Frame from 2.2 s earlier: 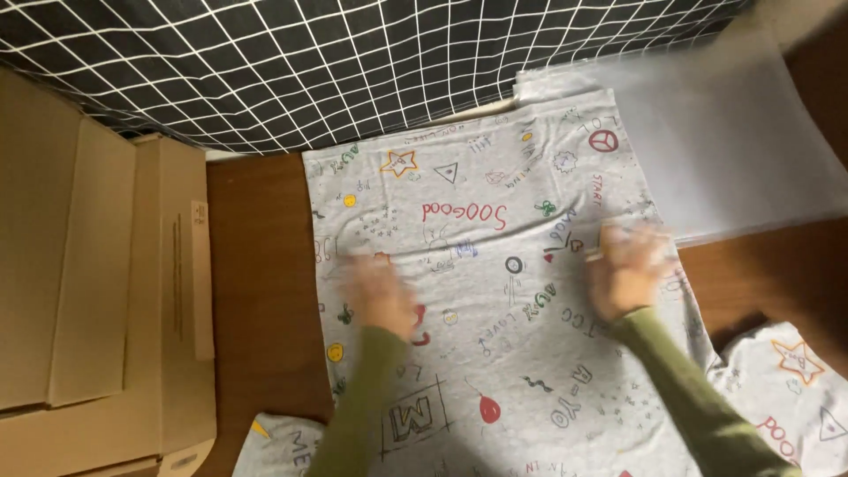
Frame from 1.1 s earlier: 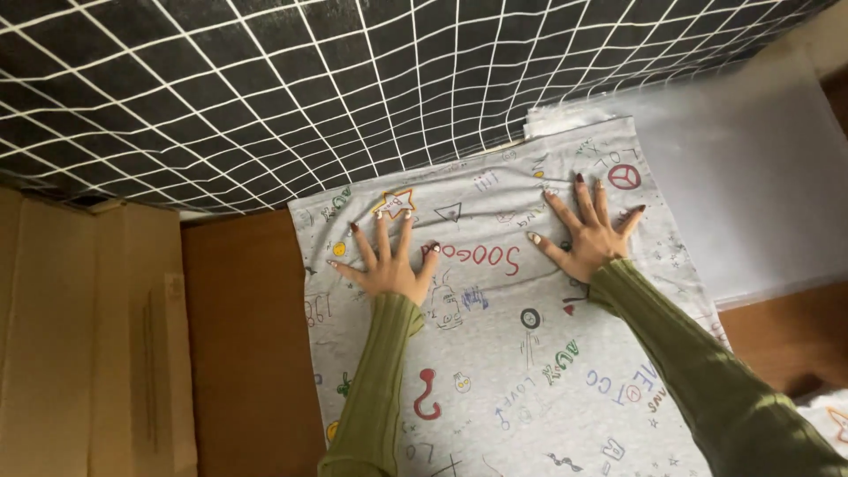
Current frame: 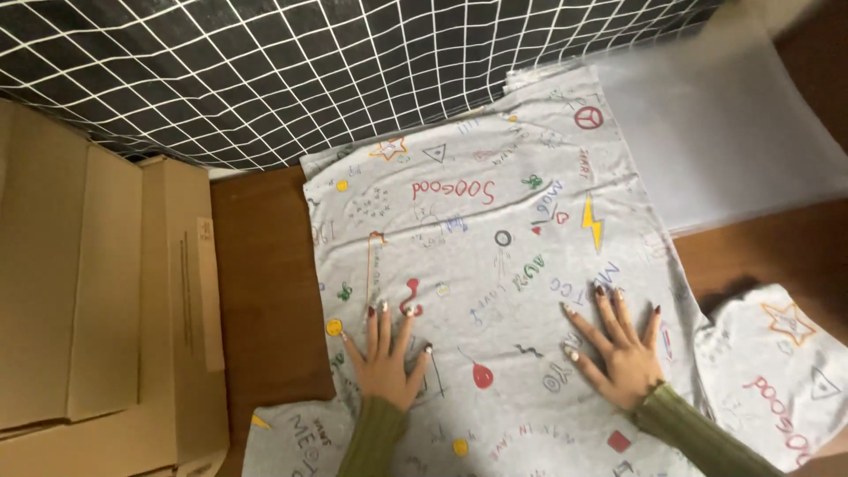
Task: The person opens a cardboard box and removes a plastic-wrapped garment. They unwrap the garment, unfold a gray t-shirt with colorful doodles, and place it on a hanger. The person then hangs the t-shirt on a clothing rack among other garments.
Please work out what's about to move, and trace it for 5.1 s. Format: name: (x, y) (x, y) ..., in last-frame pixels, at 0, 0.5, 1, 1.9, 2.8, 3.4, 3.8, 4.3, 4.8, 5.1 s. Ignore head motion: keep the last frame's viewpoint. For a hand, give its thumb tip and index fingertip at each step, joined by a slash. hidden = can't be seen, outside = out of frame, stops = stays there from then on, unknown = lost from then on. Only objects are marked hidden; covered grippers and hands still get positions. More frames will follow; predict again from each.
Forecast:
gray doodle-print t-shirt: (497, 298) (505, 318) (512, 339) (514, 316) outside outside outside hidden hidden hidden
left hand: (428, 351)/(410, 313) (427, 321)/(416, 288) outside (468, 470)/(478, 456) outside outside outside unknown
right hand: (573, 354)/(570, 309) (571, 322)/(573, 283) outside (636, 462)/(609, 438) outside outside unknown

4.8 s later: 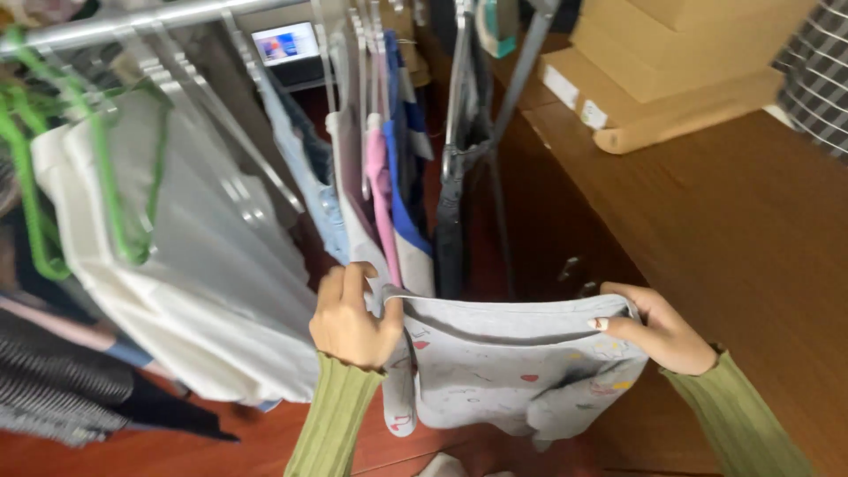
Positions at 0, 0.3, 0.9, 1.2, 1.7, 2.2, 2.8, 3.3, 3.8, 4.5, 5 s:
gray doodle-print t-shirt: (504, 371) (458, 380) (304, 405) (257, 397) (293, 359) (290, 366) (310, 361) (292, 360) (256, 376) (250, 369) (232, 362)
silver wire hanger: hidden hidden hidden hidden (384, 89) (381, 68) (468, 135) (461, 219) (381, 309) (352, 294) (300, 311)
pink top: (382, 199) (382, 199) (382, 199) (375, 234) (403, 258) (404, 261) (338, 217) stops
blue and white striped top: (408, 212) (408, 212) (408, 212) (395, 196) (425, 222) (423, 258) (352, 232) stops
left hand: (390, 301)/(375, 280) (327, 308)/(328, 306) (274, 308)/(263, 301) (218, 300)/(207, 296) (240, 276)/(214, 257) (250, 272)/(232, 251) (247, 267)/(243, 253) (190, 285)/(186, 270) (141, 300)/(132, 277) (133, 292)/(123, 263) (258, 289)/(266, 267)
right hand: (594, 321)/(620, 326) (552, 331)/(576, 334) (360, 219)/(349, 197) (342, 220)/(375, 184) (376, 157)/(401, 123) (392, 133)/(385, 99) (534, 205)/(512, 172) (581, 293)/(543, 268) (520, 323)/(481, 315) (486, 319)/(445, 298) (431, 339)/(396, 321)

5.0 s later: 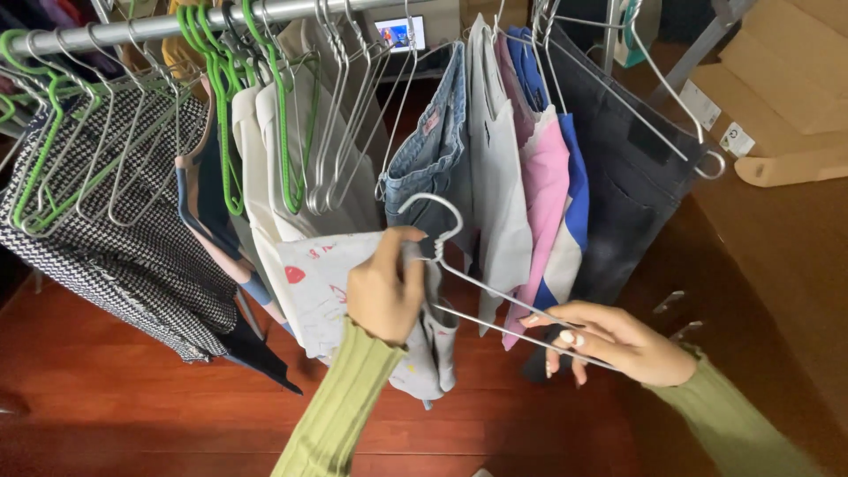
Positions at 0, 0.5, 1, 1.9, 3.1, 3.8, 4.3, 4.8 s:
gray doodle-print t-shirt: (378, 318) (421, 319) (418, 319) (428, 343) (460, 353) (479, 352) (505, 361) (693, 422)
silver wire hanger: (444, 285) (446, 263) (510, 274) (430, 262) (493, 260) (511, 271) (523, 285) (743, 331)
left hand: (409, 256)/(419, 238) (420, 265)/(423, 223) (371, 249)/(350, 249) (317, 273)/(303, 274) (311, 297)/(310, 290) (351, 299)/(346, 290) (373, 284)/(374, 289) (575, 263)/(580, 231)
right hand: (574, 339)/(537, 313) (562, 352)/(532, 320) (594, 288)/(547, 324) (613, 291)/(611, 283) (635, 259)/(623, 254) (623, 260)/(608, 258) (678, 328)/(641, 307) outside

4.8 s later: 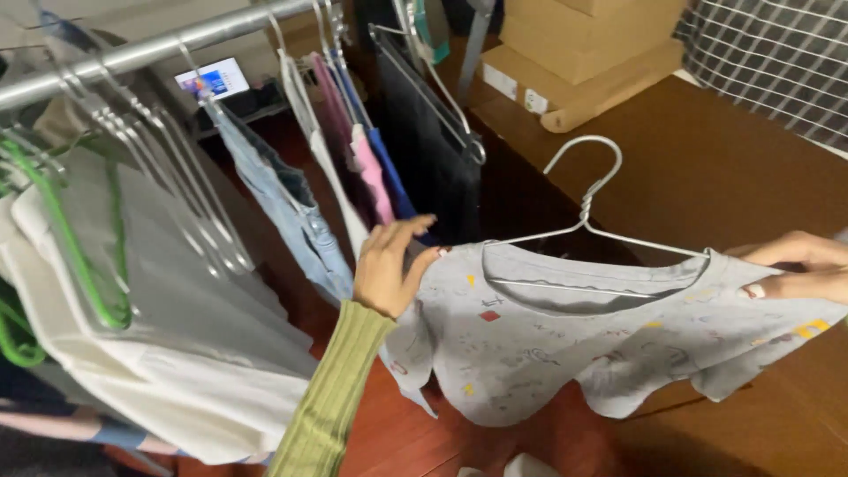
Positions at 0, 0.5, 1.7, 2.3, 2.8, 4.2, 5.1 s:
gray doodle-print t-shirt: (583, 338) (690, 362) (443, 195) (418, 182) (406, 200) (430, 195) (415, 215)
silver wire hanger: (586, 249) (667, 248) (403, 62) (360, 56) (360, 66) (367, 65) (367, 65)
pink top: (374, 183) (377, 203) (365, 206) (365, 183) (355, 176) (378, 194) (374, 206)
blue and white striped top: (398, 186) (417, 243) (407, 220) (397, 195) (380, 204) (409, 228) (399, 230)
left hand: (440, 250)/(433, 219) (420, 212)/(401, 200) (441, 213)/(428, 224) (433, 213)/(413, 231) (409, 217)/(398, 235) (416, 279)/(410, 279) (383, 297)/(391, 307)
right hand: (750, 297)/(708, 284) outside/(822, 336) (443, 165)/(435, 134) (390, 136)/(381, 115) (376, 142)/(369, 126) (458, 222)/(468, 221) (508, 270)/(492, 261)

